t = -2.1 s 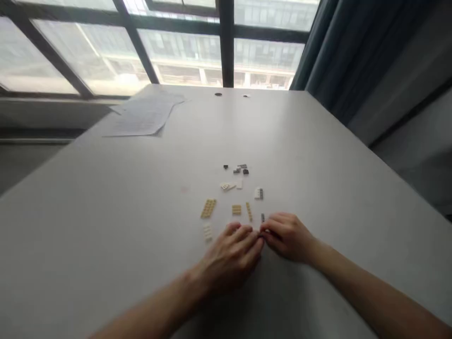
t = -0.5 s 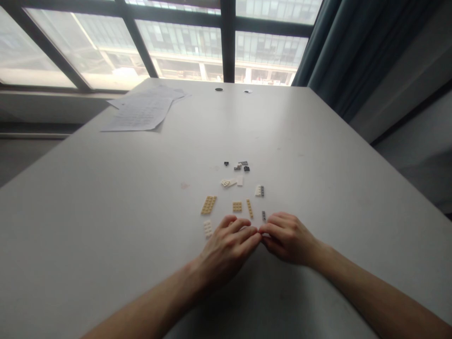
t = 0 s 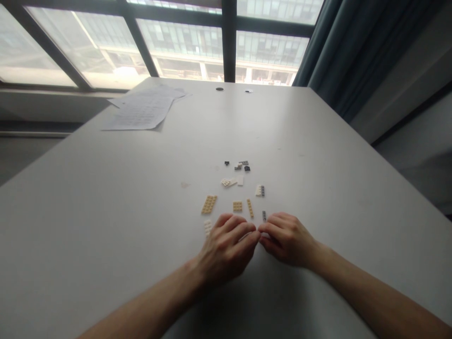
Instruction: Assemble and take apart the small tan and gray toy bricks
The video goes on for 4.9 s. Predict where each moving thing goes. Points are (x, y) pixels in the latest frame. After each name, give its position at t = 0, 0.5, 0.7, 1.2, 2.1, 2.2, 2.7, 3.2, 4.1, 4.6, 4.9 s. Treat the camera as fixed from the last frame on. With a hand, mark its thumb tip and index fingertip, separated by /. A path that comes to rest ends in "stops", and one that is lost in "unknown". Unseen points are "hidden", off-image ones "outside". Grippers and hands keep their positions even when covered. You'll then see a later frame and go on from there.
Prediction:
black T-shaped brick: hidden (257, 227) (258, 226) (258, 225) (258, 225) (258, 225) (258, 225) (257, 223) (258, 225) (256, 243) (255, 247)
short gray narrow plate: (264, 216) (264, 216) (264, 216) (264, 216) (264, 216) (264, 216) (264, 216) (270, 225) (271, 225) (269, 226) (267, 226)
left hand: (254, 240)/(262, 239) (257, 244)/(264, 244) (257, 246)/(264, 246) (260, 250)/(260, 254) (260, 252)/(257, 257) (256, 245)/(258, 247) (255, 229)/(261, 221) (259, 227)/(256, 222) (259, 228)/(259, 222) (255, 242)/(254, 238) (253, 246)/(256, 237)
right hand: (261, 238)/(260, 236) (262, 230)/(262, 231) (263, 228)/(262, 230) (263, 226)/(263, 224) (274, 218)/(271, 221) (274, 216)/(270, 214) (268, 216)/(263, 211) (270, 229)/(263, 218) (272, 226)/(266, 223) (273, 223)/(265, 226) (277, 225)/(267, 217)

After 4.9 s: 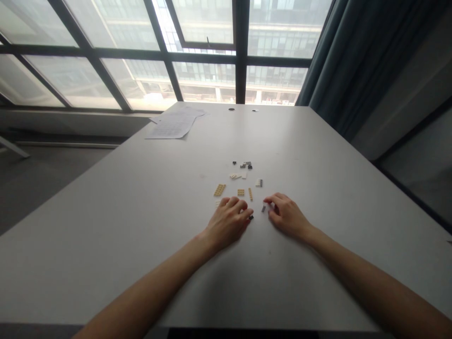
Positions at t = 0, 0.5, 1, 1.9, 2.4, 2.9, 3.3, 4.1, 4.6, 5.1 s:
black T-shaped brick: (251, 218) (252, 211) (253, 210) stops
second black T-shaped brick: (234, 163) (234, 163) (234, 163) (253, 179) (258, 219) (258, 218) (255, 218) (254, 214) stops
left hand: (251, 220)/(253, 214) (253, 213)/(253, 213) (254, 211)/(255, 206) (252, 178)/(253, 175) (254, 222)/(257, 218) (251, 228)/(255, 216) (249, 227)/(255, 214) (250, 229)/(254, 212) (250, 227)/(253, 211) (249, 224)/(252, 213)
right hand: (271, 209)/(263, 202) (267, 207)/(261, 205) (273, 204)/(265, 200) (275, 197)/(274, 192) (260, 222)/(261, 221) (259, 223)/(257, 222) (260, 218)/(257, 220) (260, 219)/(256, 222) (260, 216)/(255, 218) (258, 216)/(252, 209)

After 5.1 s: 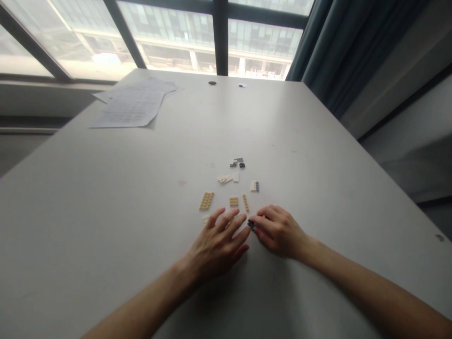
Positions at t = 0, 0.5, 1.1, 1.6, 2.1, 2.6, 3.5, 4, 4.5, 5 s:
short gray narrow plate: hidden hidden hidden hidden hidden (270, 210) (247, 230) (250, 224) (253, 219) (260, 215)
left hand: (247, 244)/(251, 229) (247, 244)/(250, 227) (247, 241)/(248, 226) (247, 242)/(250, 226) (246, 241)/(248, 224) (239, 235)/(244, 227) (243, 232)/(247, 231) (247, 230)/(243, 235) (251, 210)/(248, 213) (230, 165)/(231, 163)
right hand: (257, 230)/(249, 222) (256, 228)/(252, 224) (256, 227)/(252, 225) (255, 228)/(251, 224) (252, 227)/(250, 224) (269, 214)/(267, 208) (251, 223)/(250, 224) (255, 237)/(245, 233) (260, 221)/(256, 222) (262, 221)/(264, 222)

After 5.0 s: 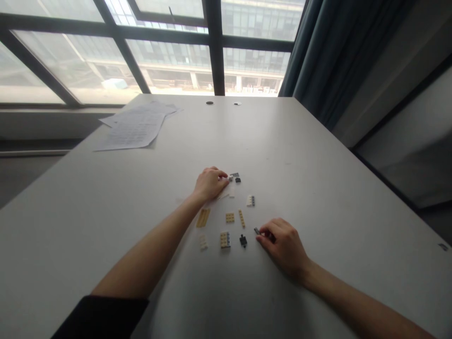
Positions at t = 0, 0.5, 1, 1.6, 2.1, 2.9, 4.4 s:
small gray brick: (230, 179) (228, 182) (235, 224) (235, 225) (254, 219) (262, 231) (254, 231)
left hand: (227, 181)/(228, 178) (226, 183)/(225, 183) (234, 228)/(233, 225) (234, 229)/(236, 231) (243, 240)/(246, 231) (256, 257)/(257, 235) (229, 178)/(230, 173)
right hand: (259, 237)/(261, 237) (256, 237)/(256, 230) (237, 228)/(235, 222) (238, 228)/(238, 223) (256, 221)/(254, 219) (270, 232)/(261, 227) (273, 239)/(265, 230)

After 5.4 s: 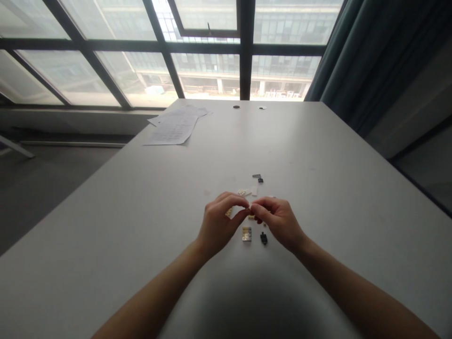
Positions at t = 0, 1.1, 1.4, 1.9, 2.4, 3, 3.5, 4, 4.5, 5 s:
small white brick: (250, 206) (265, 208) (275, 213) (275, 214) stops
gray wedge plate: (257, 176) (257, 176) (257, 176) (257, 176) (257, 175) (260, 176) (258, 230) (243, 241) (245, 237) (246, 233)
left hand: (250, 209)/(249, 209) (241, 213)/(243, 215) (226, 206)/(227, 207) (231, 201)/(230, 198) (256, 175)/(257, 172) (255, 177)/(256, 176) (251, 228)/(252, 228) (242, 233)/(241, 244) (244, 239)/(245, 235) (243, 237)/(247, 224)
right hand: (251, 206)/(248, 211) (270, 211)/(264, 205) (282, 214)/(274, 214) (279, 216)/(273, 213) (279, 217)/(274, 213) (283, 211)/(278, 208) (256, 232)/(255, 230) (250, 252)/(242, 243) (250, 229)/(253, 243) (249, 233)/(245, 241)

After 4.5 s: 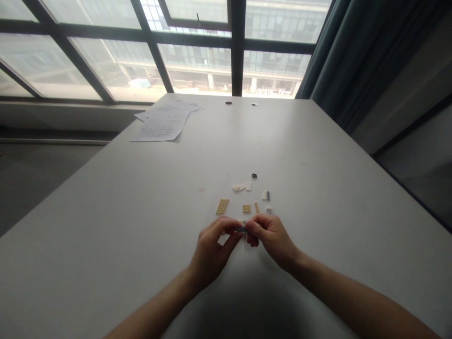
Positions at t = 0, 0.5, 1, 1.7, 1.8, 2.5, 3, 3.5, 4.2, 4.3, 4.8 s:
gray wedge plate: (241, 230) (242, 226) (259, 201) (260, 193) (261, 193) (263, 193) (264, 192) (263, 191) (266, 188) (266, 188) hidden
long gray narrow plate: (268, 196) (268, 196) (268, 196) (268, 196) (268, 196) (268, 192) (269, 191) (277, 190) (279, 186) (278, 185) (266, 186)
left hand: (239, 232)/(240, 228) (239, 230)/(242, 217) (261, 208)/(264, 193) (258, 198)/(260, 187) (259, 198)/(257, 191) (261, 194)/(260, 193) (263, 195)/(262, 193) (260, 186)/(264, 181) (268, 194)/(268, 187) (270, 192)/(271, 181) (265, 184)/(264, 181)
right hand: (245, 222)/(248, 236) (244, 225)/(241, 234) (263, 205)/(258, 209) (270, 199)/(267, 190) (268, 200)/(265, 189) (267, 197)/(265, 191) (269, 197)/(268, 191) (276, 197)/(272, 186) (284, 188)/(279, 185) (282, 187)/(278, 183) (268, 187)/(268, 182)

